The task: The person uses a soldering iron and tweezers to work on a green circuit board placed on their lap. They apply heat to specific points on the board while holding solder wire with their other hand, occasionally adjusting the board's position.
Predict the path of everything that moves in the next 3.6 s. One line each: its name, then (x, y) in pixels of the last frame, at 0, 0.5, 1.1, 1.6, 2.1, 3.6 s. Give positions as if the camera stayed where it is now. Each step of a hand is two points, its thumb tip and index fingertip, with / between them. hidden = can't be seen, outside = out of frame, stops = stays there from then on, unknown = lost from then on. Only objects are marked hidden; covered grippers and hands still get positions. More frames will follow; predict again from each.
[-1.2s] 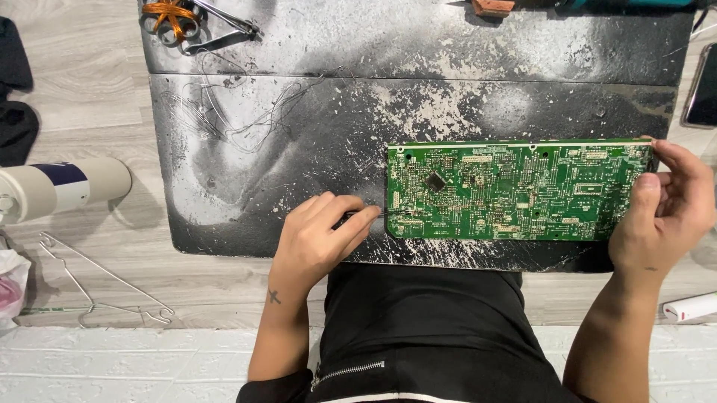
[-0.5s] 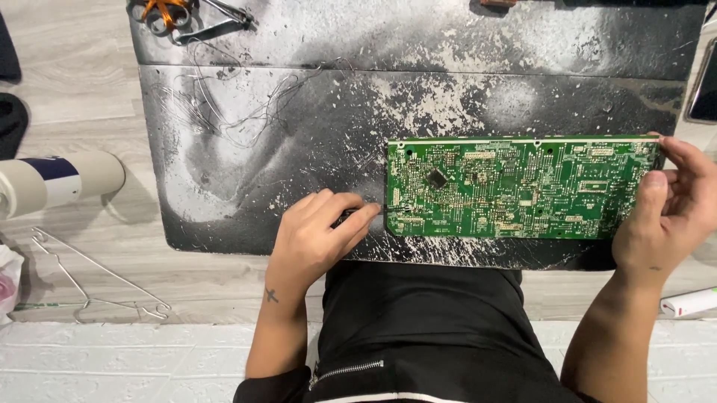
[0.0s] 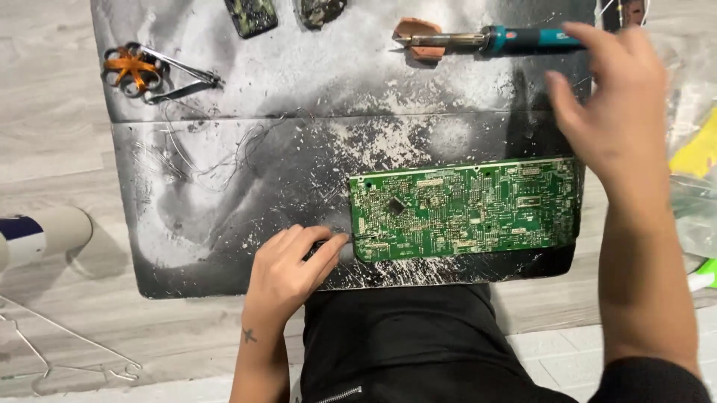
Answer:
teal and black soldering iron: (504, 39) (513, 32) (524, 177) (475, 192) stops
left hand: (343, 245)/(339, 239) (339, 240)/(338, 237) (331, 233)/(336, 233) stops
right hand: (555, 78)/(568, 34) (566, 43)/(551, 47) (567, 167)/(567, 149) (503, 187)/(521, 176) (504, 191)/(521, 180) (513, 190)/(529, 182)

